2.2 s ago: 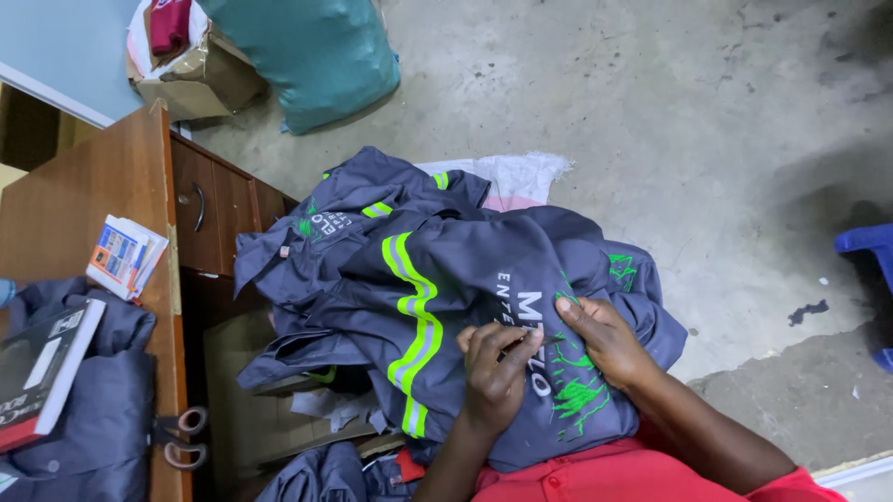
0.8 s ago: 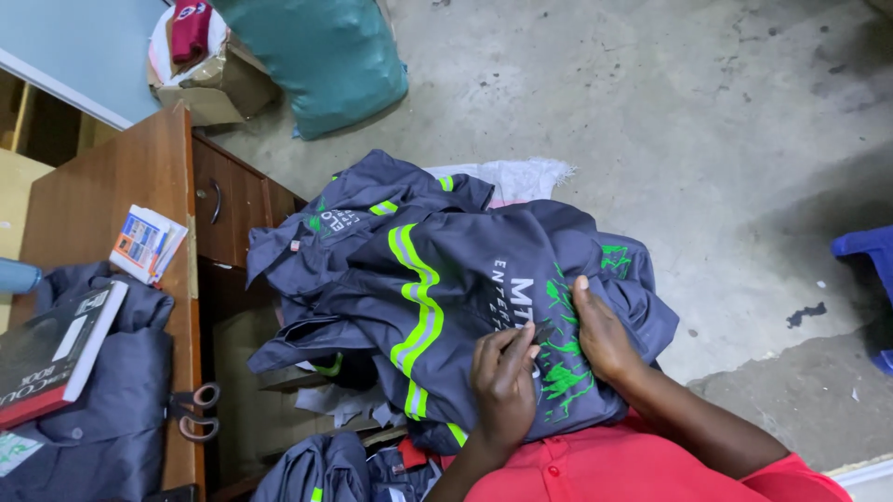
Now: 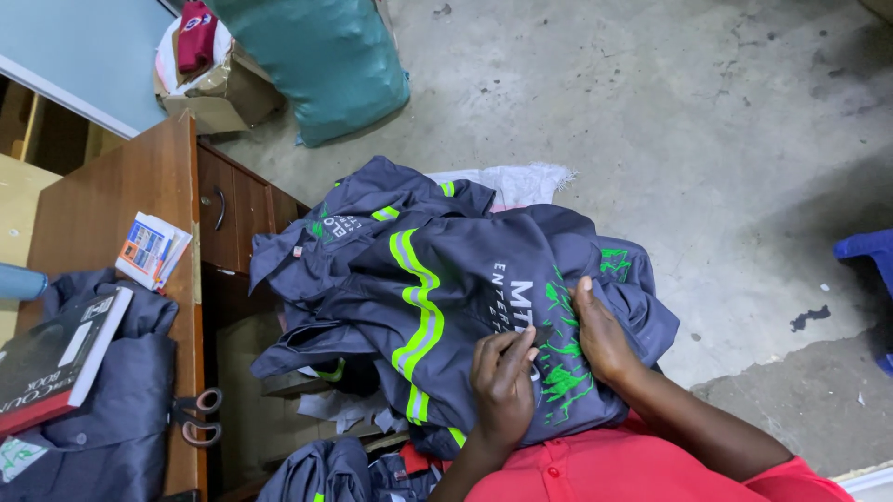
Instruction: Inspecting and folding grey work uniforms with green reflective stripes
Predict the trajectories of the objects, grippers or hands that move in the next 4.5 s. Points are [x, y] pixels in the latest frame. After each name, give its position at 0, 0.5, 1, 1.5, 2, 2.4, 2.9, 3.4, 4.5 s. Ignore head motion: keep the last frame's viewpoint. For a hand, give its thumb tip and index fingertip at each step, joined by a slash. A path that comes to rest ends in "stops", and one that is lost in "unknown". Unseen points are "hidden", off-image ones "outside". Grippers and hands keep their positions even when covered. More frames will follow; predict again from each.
small dark thread snips: hidden [522, 334] [567, 409] hidden hidden hidden hidden hidden hidden
left hand: [529, 347]/[532, 330] [519, 341]/[519, 316] [597, 438]/[599, 424] [458, 316]/[447, 296] [532, 318]/[534, 307] [489, 289]/[491, 263] [471, 320]/[477, 291] [488, 337]/[502, 308] [487, 326]/[487, 306]
right hand: [585, 279]/[555, 292] [571, 289]/[550, 286] [546, 279]/[554, 287] [558, 271]/[554, 277] [582, 253]/[544, 288] [517, 390]/[513, 373] [582, 261]/[595, 281] [650, 191]/[636, 202] [623, 303]/[598, 297]

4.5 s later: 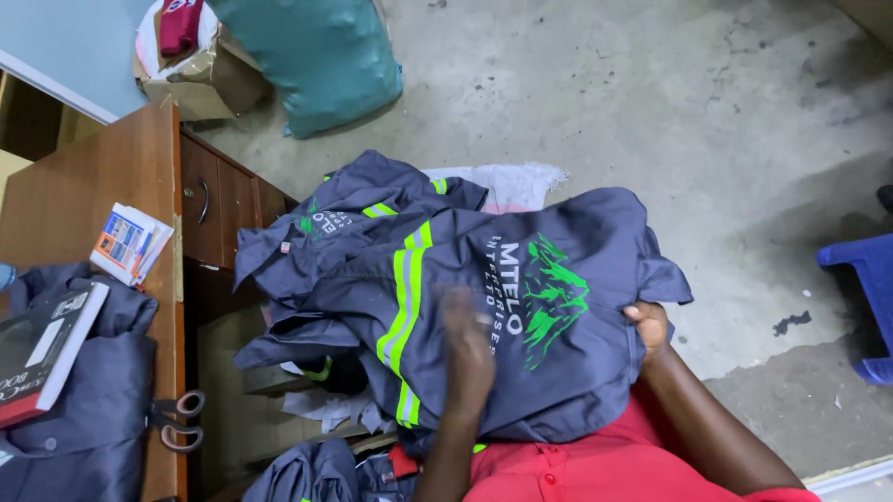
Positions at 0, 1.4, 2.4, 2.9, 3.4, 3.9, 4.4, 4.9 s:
left hand: [487, 331]/[487, 310] [545, 316]/[550, 289] [549, 309]/[552, 287] [554, 311]/[558, 295] [559, 376]/[556, 345] [552, 365]/[542, 339] [560, 358]/[549, 334] [548, 356]/[538, 335]
right hand: [622, 310]/[596, 302] [608, 345]/[595, 304] [595, 352]/[585, 312] [602, 346]/[594, 302] [588, 319]/[560, 327] [577, 346]/[558, 337] [577, 342]/[563, 334] [572, 347]/[556, 338]

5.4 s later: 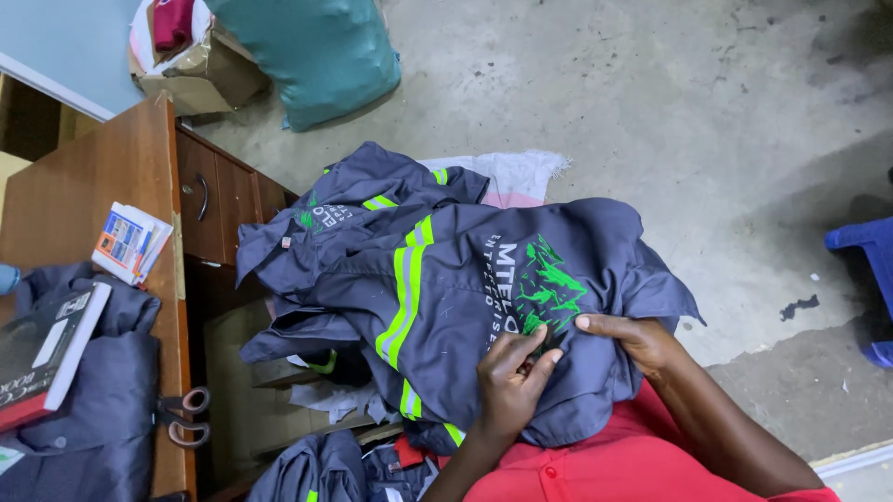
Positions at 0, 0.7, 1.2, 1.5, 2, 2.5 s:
small dark thread snips: [539, 350] [546, 342] [545, 339] [545, 336] [477, 341] hidden
left hand: [554, 350]/[542, 326] [555, 349]/[547, 324] [552, 347]/[545, 326] [551, 342]/[543, 321] [478, 319]/[491, 301] [445, 298]/[432, 273]
right hand: [577, 321]/[563, 311] [574, 326]/[558, 314] [575, 327]/[557, 319] [575, 326]/[559, 321] [605, 316]/[582, 317] [615, 323]/[595, 324]

